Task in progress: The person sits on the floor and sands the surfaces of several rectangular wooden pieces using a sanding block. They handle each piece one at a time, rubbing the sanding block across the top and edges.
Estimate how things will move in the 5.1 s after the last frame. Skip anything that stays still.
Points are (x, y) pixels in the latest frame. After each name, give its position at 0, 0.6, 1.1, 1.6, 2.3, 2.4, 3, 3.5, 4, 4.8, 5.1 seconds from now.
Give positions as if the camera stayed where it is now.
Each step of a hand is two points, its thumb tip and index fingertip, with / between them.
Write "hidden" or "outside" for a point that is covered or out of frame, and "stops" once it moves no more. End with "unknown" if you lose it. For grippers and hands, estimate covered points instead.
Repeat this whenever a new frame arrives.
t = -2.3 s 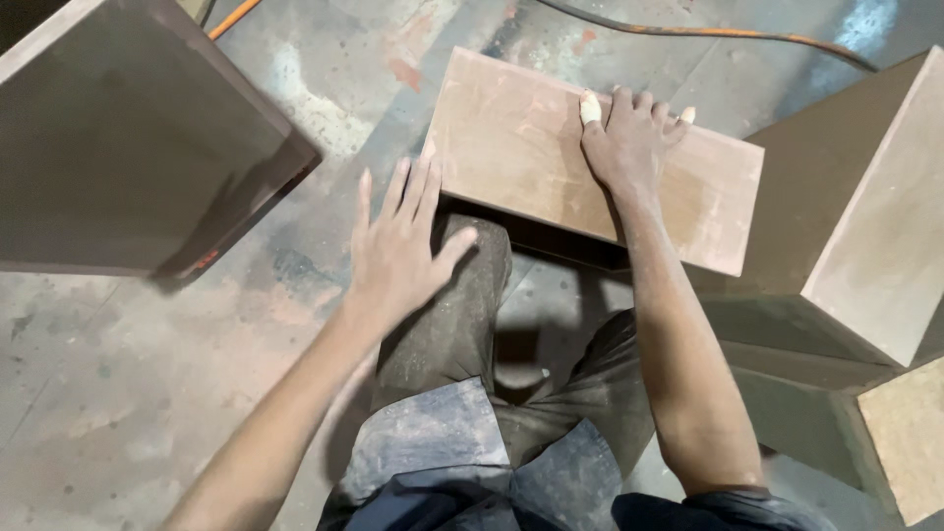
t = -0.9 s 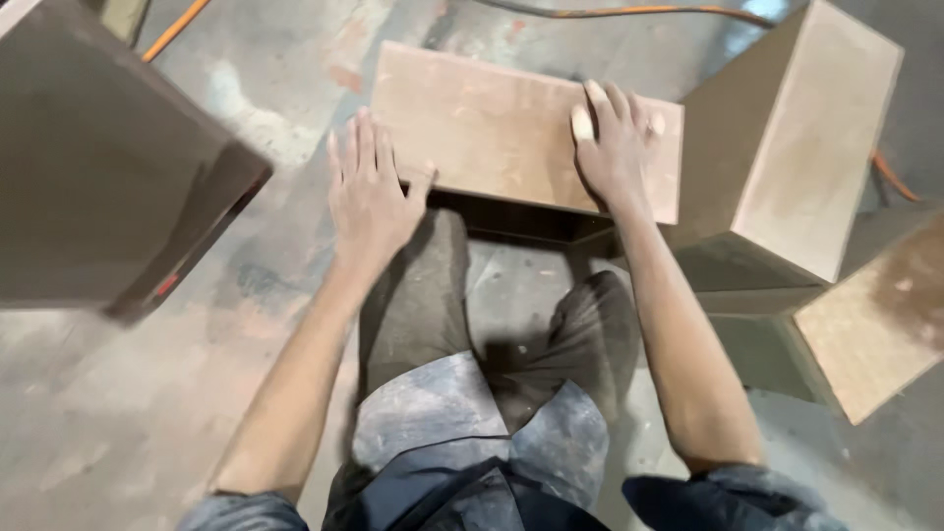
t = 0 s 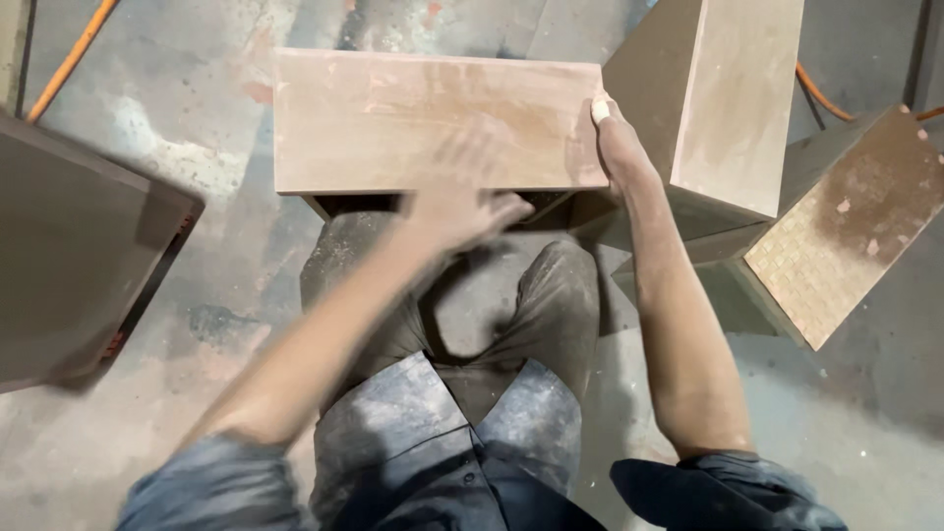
wooden drawer with plain pale front: (440, 127) (437, 132) (446, 138) (429, 156) (466, 136) (466, 131) (440, 144) (435, 151) (452, 172) (444, 166) (460, 152)
small gray-blue sanding block: hidden hidden hidden hidden hidden hidden hidden hidden hidden (627, 171) (526, 191)
left hand: (510, 205)/(487, 132) (360, 80)/(315, 39) (452, 86)/(423, 42) (589, 105)/(580, 73) (338, 78)/(292, 40) (327, 90)/(293, 48) (403, 84)/(374, 40) (607, 176)/(629, 129) (508, 174)/(501, 120) (503, 166)/(496, 115) (470, 156)/(459, 105)
right hand: (597, 97)/(581, 93) (603, 102)/(585, 101) (616, 108)/(607, 105) (607, 111)/(605, 108) (628, 107)/(624, 116) (627, 107)/(622, 114) (631, 105)/(620, 118) (654, 123)/(665, 104) (587, 180)/(626, 154) (577, 179)/(612, 142) (504, 230)/(522, 185)

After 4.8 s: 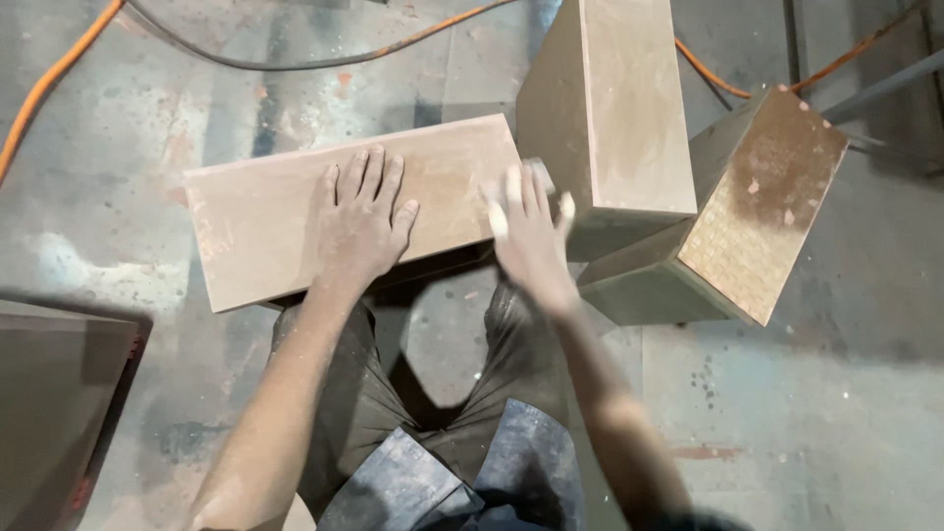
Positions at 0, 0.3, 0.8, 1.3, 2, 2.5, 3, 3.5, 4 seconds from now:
wooden drawer with plain pale front: (357, 215) (369, 199) (375, 197) (370, 196) (368, 201) (365, 193) (374, 203) (417, 193) (423, 200)
small gray-blue sanding block: (528, 181) (440, 221) (507, 221) (524, 214) (447, 208) (495, 122) (441, 129) (393, 141) (394, 144)
left hand: (413, 203)/(394, 159) (379, 201)/(358, 158) (352, 218)/(321, 173) (348, 215)/(316, 170) (348, 212)/(317, 168) (351, 214)/(319, 169) (333, 209)/(300, 169) (310, 209)/(276, 169) (325, 219)/(286, 182)
right hand: (486, 199)/(509, 159) (429, 261)/(435, 216) (476, 249)/(492, 218) (487, 232)/(520, 205) (434, 222)/(452, 174) (480, 154)/(510, 124) (393, 174)/(400, 133) (371, 169)/(388, 124) (363, 166)/(374, 146)

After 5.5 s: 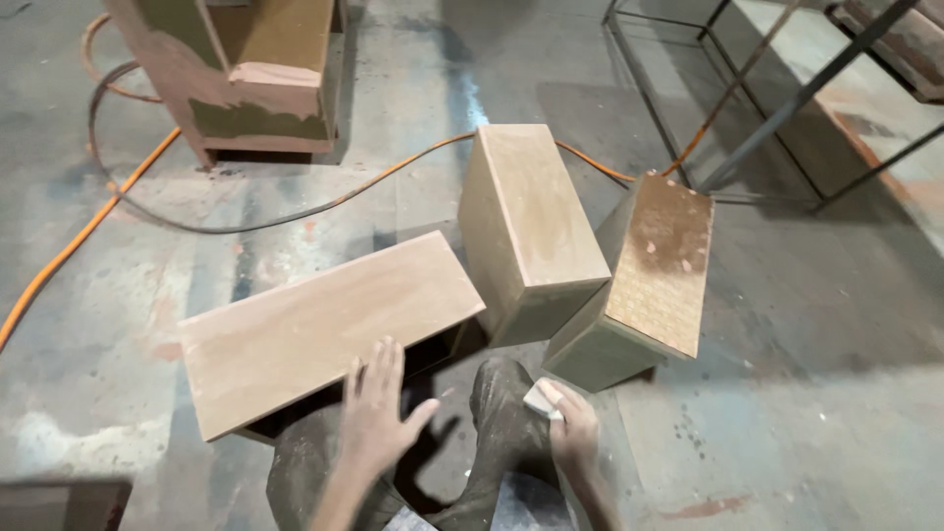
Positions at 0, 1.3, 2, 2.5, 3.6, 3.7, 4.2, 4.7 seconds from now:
wooden drawer with plain pale front: (332, 336) (391, 217) (374, 190) (354, 214) (351, 173) stops
small gray-blue sanding block: (541, 401) hidden hidden (724, 479) (303, 215) (313, 221) (303, 204) (365, 216)
left hand: (433, 403)/(393, 348) (375, 170)/(354, 178) (437, 255)/(414, 223) (393, 267)/(332, 248) (333, 232)/(325, 216) (336, 234)/(325, 215) stops
right hand: (560, 411)/(545, 385) (663, 506)/(665, 471) (679, 493)/(693, 461) (699, 479)/(725, 449) (311, 243)/(299, 213) (311, 247)/(301, 215) (315, 247)/(300, 210) (363, 256)/(334, 211)

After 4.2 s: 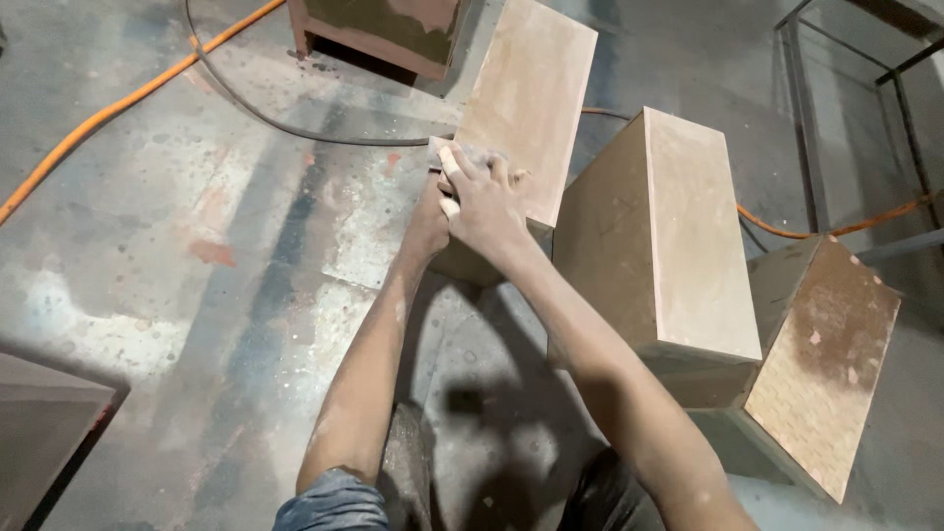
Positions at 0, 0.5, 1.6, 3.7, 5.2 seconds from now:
wooden drawer with plain pale front: (524, 130) (510, 125) (544, 160) (745, 407) (745, 407)
wooden drawer with woven-pattern front: (808, 372) (808, 372) (808, 372) outside outside
small gray-blue sanding block: (460, 156) (524, 198) (850, 463) (695, 505) (694, 525)
left hand: (469, 202)/(464, 177) (476, 203)/(458, 173) (496, 221)/(476, 190) (535, 264)/(506, 223) (643, 503)/(636, 445)
right hand: (455, 214)/(452, 163) (502, 243)/(490, 177) (864, 485)/(900, 452) (732, 508)/(728, 505) (640, 516)/(689, 491)

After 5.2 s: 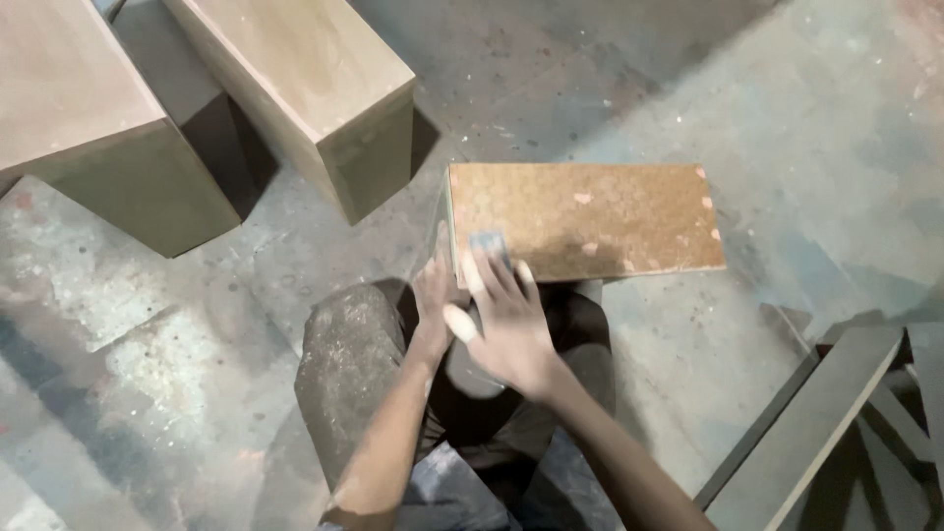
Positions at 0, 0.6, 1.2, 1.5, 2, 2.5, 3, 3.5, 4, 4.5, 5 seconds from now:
wooden drawer with woven-pattern front: (584, 223) (571, 207) (585, 206) (575, 222) (580, 220) (559, 221) (558, 216) (545, 223) (546, 230) (535, 220) (543, 222)
small gray-blue sanding block: (490, 251) (451, 192) (448, 141) (677, 184) (557, 218) (561, 231) (505, 231) (583, 178) (577, 182) (555, 171) (533, 161)
left hand: (473, 258)/(435, 220) (460, 248)/(447, 230) (467, 249)/(449, 233) (464, 251)/(430, 214) (464, 259)/(437, 210) (575, 228)/(548, 176) (554, 266)/(516, 212) (619, 212)/(588, 154) (605, 225)/(579, 173) (581, 231)/(569, 176) (568, 213)/(561, 159)
right hand: (447, 287)/(471, 228) (417, 237)/(435, 179) (406, 194)/(433, 142) (579, 195)/(613, 142) (578, 232)/(581, 191) (675, 204)/(717, 201) (673, 208)/(703, 210) (681, 208)/(692, 218) (694, 213)/(690, 224) (723, 218)/(695, 236) (748, 230)/(703, 238)

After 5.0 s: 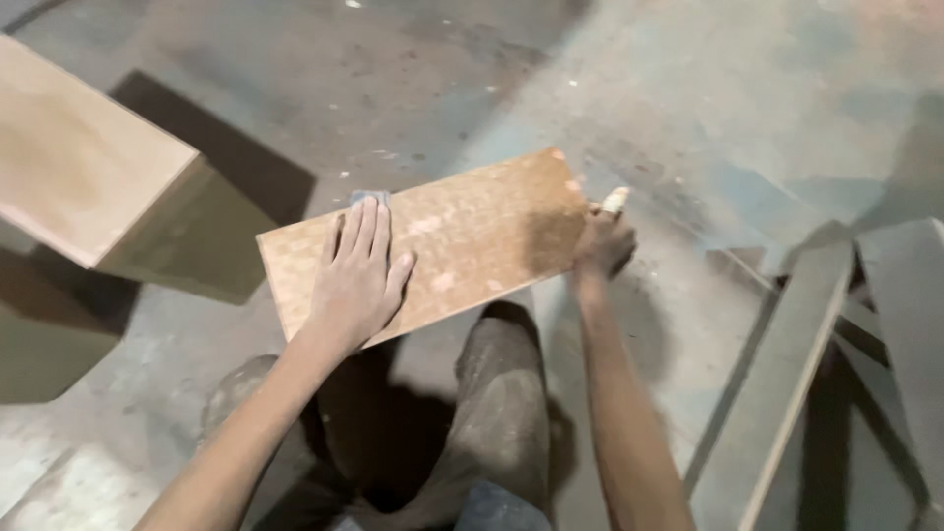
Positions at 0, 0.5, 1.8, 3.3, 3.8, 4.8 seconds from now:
small gray-blue sanding block: (370, 207) (511, 187) (564, 153) (645, 248) (629, 212) (407, 350)
left hand: (426, 245)/(402, 192) (517, 244)/(523, 191) (570, 226)/(577, 197) (610, 291)/(646, 255) (612, 275)/(631, 217) (388, 338)/(397, 330)
right hand: (624, 191)/(591, 210) (638, 198)/(594, 210) (657, 219)/(603, 223) (569, 251)/(577, 238) (552, 245)/(560, 224) (443, 395)/(427, 361)

